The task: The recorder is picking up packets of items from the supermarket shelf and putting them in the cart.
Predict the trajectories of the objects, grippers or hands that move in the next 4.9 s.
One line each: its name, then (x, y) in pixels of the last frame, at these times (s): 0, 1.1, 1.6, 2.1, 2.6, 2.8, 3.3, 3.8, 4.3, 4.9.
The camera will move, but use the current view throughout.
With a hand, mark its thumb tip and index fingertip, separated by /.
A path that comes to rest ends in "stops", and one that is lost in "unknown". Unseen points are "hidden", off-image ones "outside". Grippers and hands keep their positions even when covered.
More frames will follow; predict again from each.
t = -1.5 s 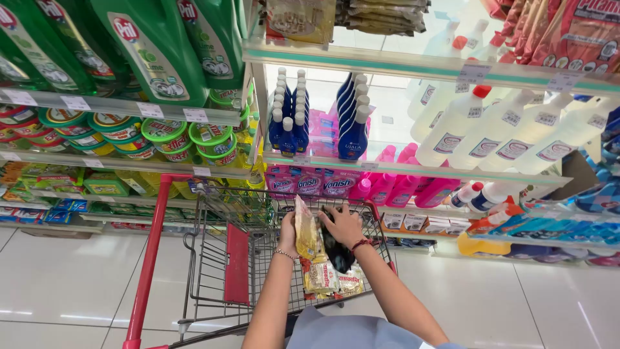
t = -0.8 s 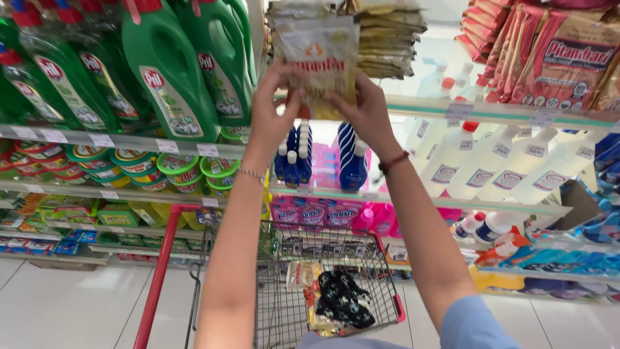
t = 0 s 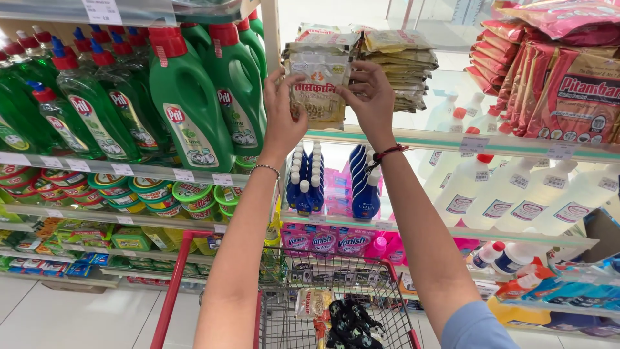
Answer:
black patterned cloth: (353, 325) (353, 325) (353, 325) (318, 261) (321, 266) (313, 257) (280, 262) (307, 268) (324, 277) (359, 264)
gold and white powder packet: (318, 85) (298, 107) stops
gold and white powder packet: (313, 303) (313, 303) (313, 303) (313, 303) (325, 301) (319, 300) (310, 314) (321, 299) (320, 284) (336, 263)
left hand: (298, 108)/(301, 79) (314, 285)/(319, 276) outside/(321, 338) (330, 334)/(313, 326) (321, 301)/(322, 307) (323, 301)/(323, 298) (309, 305)/(324, 296) (314, 276)/(328, 269) (301, 265)/(322, 249) (298, 259)/(331, 247)
right hand: (338, 90)/(357, 62) (354, 284)/(353, 279) outside/(362, 328) outside/(361, 309) (365, 336)/(367, 321) (367, 311)/(370, 312) (317, 304)/(325, 282) (324, 262)/(324, 248) (329, 253)/(332, 238) (349, 242)/(353, 231)

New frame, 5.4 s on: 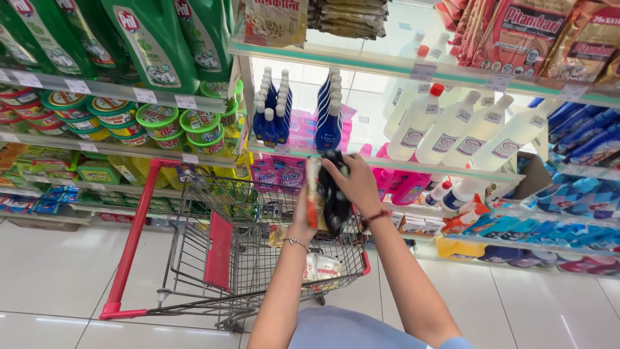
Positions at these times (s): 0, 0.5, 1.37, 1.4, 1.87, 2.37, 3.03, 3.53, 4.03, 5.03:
black patterned cloth: (334, 192) (357, 226) (315, 199) (319, 191) (320, 186) (309, 195) (293, 191) (318, 233) (308, 232) (308, 232)
gold and white powder packet: (313, 194) (319, 185) (292, 209) (299, 206) (303, 208) (294, 215) (291, 206) (290, 200) (343, 111) outside
left hand: (302, 179)/(320, 169) (279, 177)/(302, 165) (283, 190)/(301, 179) (282, 188)/(303, 177) (287, 196)/(308, 184) (277, 188)/(299, 181) (295, 184)/(305, 166) (280, 183)/(289, 173) (328, 105)/(304, 68) (352, 12)/outside
right hand: (325, 165)/(337, 160) (337, 178)/(331, 178) (293, 198)/(298, 195) (298, 185)/(304, 183) (300, 194)/(300, 188) (293, 197)/(292, 192) (280, 187)/(279, 180) (314, 199)/(319, 196) (350, 125)/(348, 113) outside

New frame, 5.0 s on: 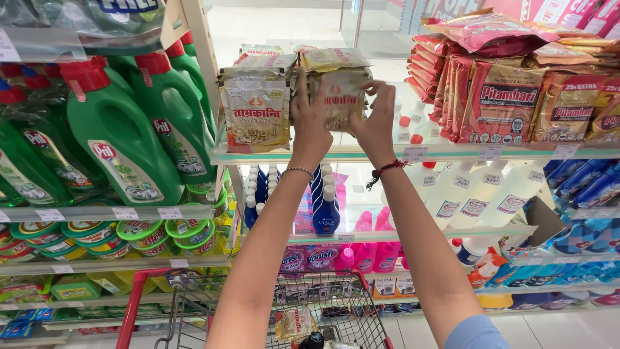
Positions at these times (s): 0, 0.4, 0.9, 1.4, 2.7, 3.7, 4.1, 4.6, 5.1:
black patterned cloth: (313, 341) (313, 341) (313, 341) (313, 341) (297, 334) (299, 328) (303, 328) (250, 303) outside
gold and white powder packet: (338, 100) (330, 116) (282, 201) stops
gold and white powder packet: (294, 323) (294, 323) (294, 323) (294, 323) (308, 324) (314, 326) (315, 339) outside (288, 340)
left hand: (321, 125)/(325, 73) (321, 127)/(331, 102) (318, 197)/(322, 189) outside/(298, 341) (305, 328)/(286, 324) (314, 334)/(299, 313) outside/(314, 344) (282, 336)/(309, 331) (255, 331)/(292, 312)
right hand: (352, 109)/(362, 89) (355, 114)/(346, 104) (357, 186)/(362, 184) outside/(325, 339) outside outside outside outside/(298, 320) (288, 308)/(286, 285)

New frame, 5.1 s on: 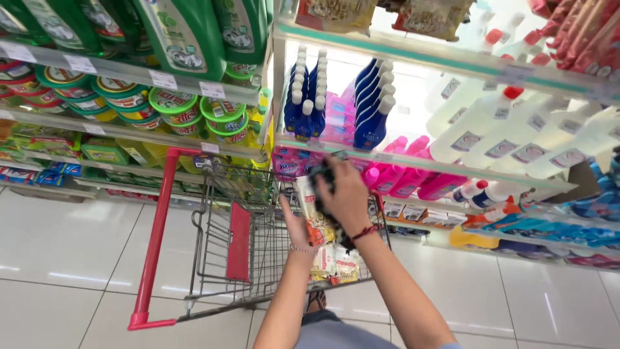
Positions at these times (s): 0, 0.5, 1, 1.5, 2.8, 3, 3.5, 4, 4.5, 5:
black patterned cloth: (327, 192) (315, 210) (347, 224) (350, 237) (317, 183) (312, 213) (305, 217) (317, 217) (314, 217) (309, 220)
gold and white powder packet: (313, 208) (304, 208) (330, 210) (329, 188) (323, 211) (302, 206) (298, 205) (304, 206) (303, 204) (300, 203)
left hand: (279, 198)/(315, 190) (288, 194)/(307, 184) (324, 186)/(319, 177) (282, 179)/(314, 168) (284, 188)/(323, 169) (287, 193)/(320, 178) (275, 195)/(303, 177) (285, 192)/(316, 179) stops
right hand: (315, 184)/(317, 164) (308, 202)/(307, 183) (333, 193)/(340, 172) (351, 193)/(353, 172) (318, 186)/(317, 175) (306, 220)/(308, 208) (298, 229)/(295, 215) (308, 224)/(304, 209) (310, 220)/(305, 205) (308, 221)/(303, 204)

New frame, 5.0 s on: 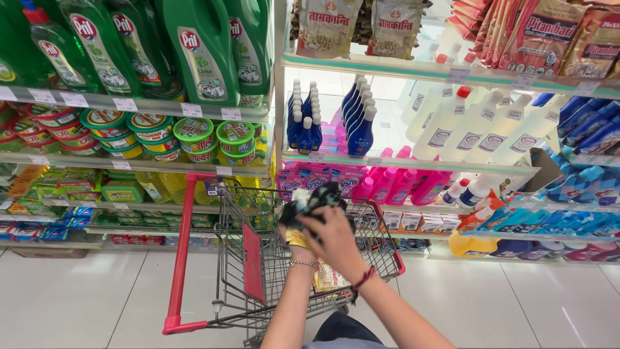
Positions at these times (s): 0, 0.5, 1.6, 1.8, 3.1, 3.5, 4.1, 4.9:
black patterned cloth: (312, 206) (312, 214) (335, 233) (361, 202) (361, 202) (361, 202) (361, 202) (312, 230)
gold and white powder packet: (297, 221) (298, 230) (303, 240) (319, 227) (402, 12) stops
left hand: (281, 209)/(308, 196) (289, 223)/(310, 208) (291, 228)/(301, 219) (310, 213)/(295, 195) (376, 41)/(401, 8) (385, 59)/(394, 37) (318, 247)/(322, 235) (315, 283)/(311, 276)
right hand: (307, 229)/(302, 215) (307, 241)/(302, 227) (323, 221)/(326, 214) (329, 214)/(327, 214) (406, 35)/(419, 7) (418, 33)/(422, 15) (345, 249)/(340, 240) (331, 262)/(312, 253)

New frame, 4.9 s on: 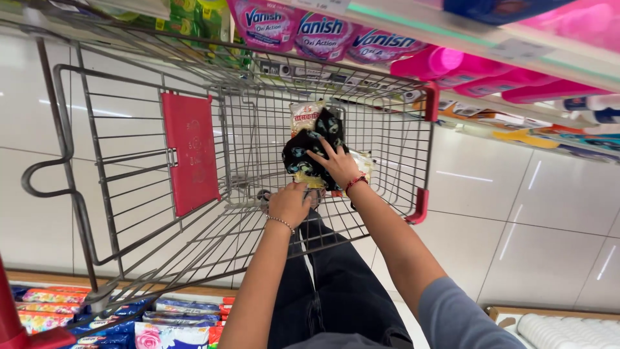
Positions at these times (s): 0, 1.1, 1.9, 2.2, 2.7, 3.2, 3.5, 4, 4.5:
black patterned cloth: (314, 150) (369, 166) (367, 167) (368, 165) (393, 162) hidden hidden hidden hidden
gold and white powder packet: (310, 177) (312, 158) (314, 157) (310, 158) (309, 150) (334, 181) (387, 83) (397, 85) (398, 66)
left hand: (308, 198)/(303, 185) (306, 167)/(288, 152) (309, 157)/(296, 141) (315, 151)/(320, 141) (310, 176)/(306, 168) (313, 122)/(354, 117) (315, 111)/(357, 87) (329, 99)/(369, 69) (372, 69)/(426, 36)
right hand: (334, 164)/(308, 149) (347, 176)/(352, 159) (346, 177)/(350, 150) (346, 177)/(350, 151) (355, 169)/(361, 142) (356, 186)/(380, 137) (381, 192)/(403, 125) (406, 260)/(427, 193) (577, 87)/outside

